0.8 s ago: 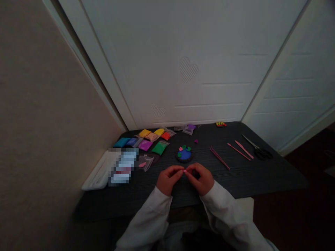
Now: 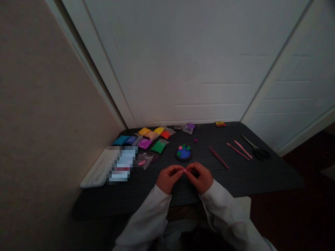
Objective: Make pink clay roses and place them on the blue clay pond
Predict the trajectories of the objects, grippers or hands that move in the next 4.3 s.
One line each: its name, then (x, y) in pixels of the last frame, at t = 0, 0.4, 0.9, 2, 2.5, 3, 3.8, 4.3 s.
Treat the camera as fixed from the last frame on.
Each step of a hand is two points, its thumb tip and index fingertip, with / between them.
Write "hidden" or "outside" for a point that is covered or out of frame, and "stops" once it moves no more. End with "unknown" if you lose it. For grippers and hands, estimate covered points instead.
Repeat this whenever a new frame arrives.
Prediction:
clear bag of pink clay: (144, 161) (144, 161) (144, 161) (144, 161) (147, 159) (171, 166) (171, 171) (170, 173)
left hand: (183, 171)/(185, 170) (184, 171)/(185, 169) (184, 172)/(185, 171) (175, 169)/(178, 167) (149, 164)/(149, 161) (172, 173)/(172, 171) (173, 170)/(175, 171) (174, 172)/(177, 171)
right hand: (186, 172)/(186, 171) (186, 172)/(186, 171) (186, 173)/(188, 173) (187, 173)/(188, 173) (188, 172)/(188, 171) (175, 174)/(173, 171) (179, 172)/(177, 170) (176, 175)/(174, 176)

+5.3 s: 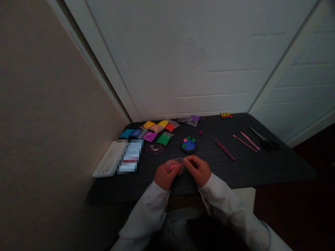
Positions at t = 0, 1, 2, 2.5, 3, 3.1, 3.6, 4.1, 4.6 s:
clear bag of pink clay: (176, 166) (179, 167) (181, 172) (204, 125) (203, 128) stops
clear bag of yellow clay: (163, 123) (163, 123) (163, 123) (163, 123) (165, 118) (166, 118) (194, 123) (190, 155) (178, 162)
left hand: (181, 166)/(181, 171) (179, 164)/(179, 166) (179, 168)/(182, 167) (149, 113)/(150, 113) unknown
right hand: (186, 162)/(184, 161) (184, 164)/(181, 166) (183, 167)/(182, 167) (208, 122)/(206, 121) (207, 124)/(208, 120) (207, 124)/(207, 119) (210, 118)/(206, 112) (201, 156)/(199, 157) (187, 178)/(182, 177)

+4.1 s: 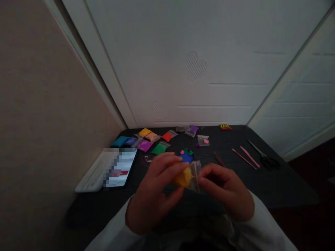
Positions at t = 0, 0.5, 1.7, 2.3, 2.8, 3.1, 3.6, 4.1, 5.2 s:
clear bag of yellow clay: (187, 176) (173, 182) (183, 212) (183, 213) (180, 208) (179, 207) (178, 205) (171, 196) (160, 180)
small yellow clay piece: hidden hidden hidden hidden hidden hidden hidden (192, 195) (199, 177)
left hand: (179, 186)/(186, 166) (175, 202)/(177, 204) (182, 212)/(176, 194) (182, 219)/(180, 199) (183, 209)/(180, 194) (182, 205)/(179, 193) (180, 202)/(180, 191) (171, 194)/(171, 182) (160, 181)/(159, 174)
right hand: (199, 181)/(197, 182) (182, 206)/(177, 204) (201, 216)/(194, 210) (196, 224)/(183, 208) (191, 220)/(182, 209) (189, 220)/(184, 215) (188, 217)/(185, 214) (196, 200)/(193, 192) (198, 183)/(194, 171)

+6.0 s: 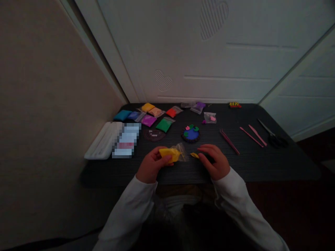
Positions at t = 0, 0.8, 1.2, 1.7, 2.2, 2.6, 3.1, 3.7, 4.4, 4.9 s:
clear bag of yellow clay: (173, 154) (180, 158) (182, 162) (182, 159) (173, 142) (166, 106) stops
small yellow clay piece: (195, 155) (194, 155) (193, 154) (193, 154) (193, 154) (194, 157) (192, 153) (188, 156) (181, 150) (182, 151)
left hand: (172, 156)/(168, 150) (181, 161)/(177, 154) (184, 166)/(180, 159) (182, 164)/(178, 156) (171, 140)/(165, 134) (163, 106)/(152, 100) (187, 153)/(188, 149) (185, 154)/(186, 153) (183, 151)/(185, 146) (180, 150)/(181, 147)
right hand: (201, 157)/(197, 150) (194, 163)/(193, 157) (197, 159)/(194, 158) (195, 159)/(194, 153) (196, 159)/(196, 149) (198, 155)/(194, 156) (197, 156)/(195, 149) (190, 159)/(192, 157) (197, 154)/(192, 152) (196, 154)/(192, 152)

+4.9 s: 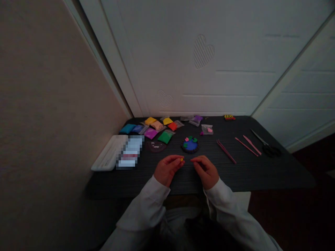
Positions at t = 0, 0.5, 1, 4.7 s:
left hand: (181, 160)/(181, 157) (182, 162)/(180, 158) (178, 157)/(179, 155) (189, 171)/(199, 149)

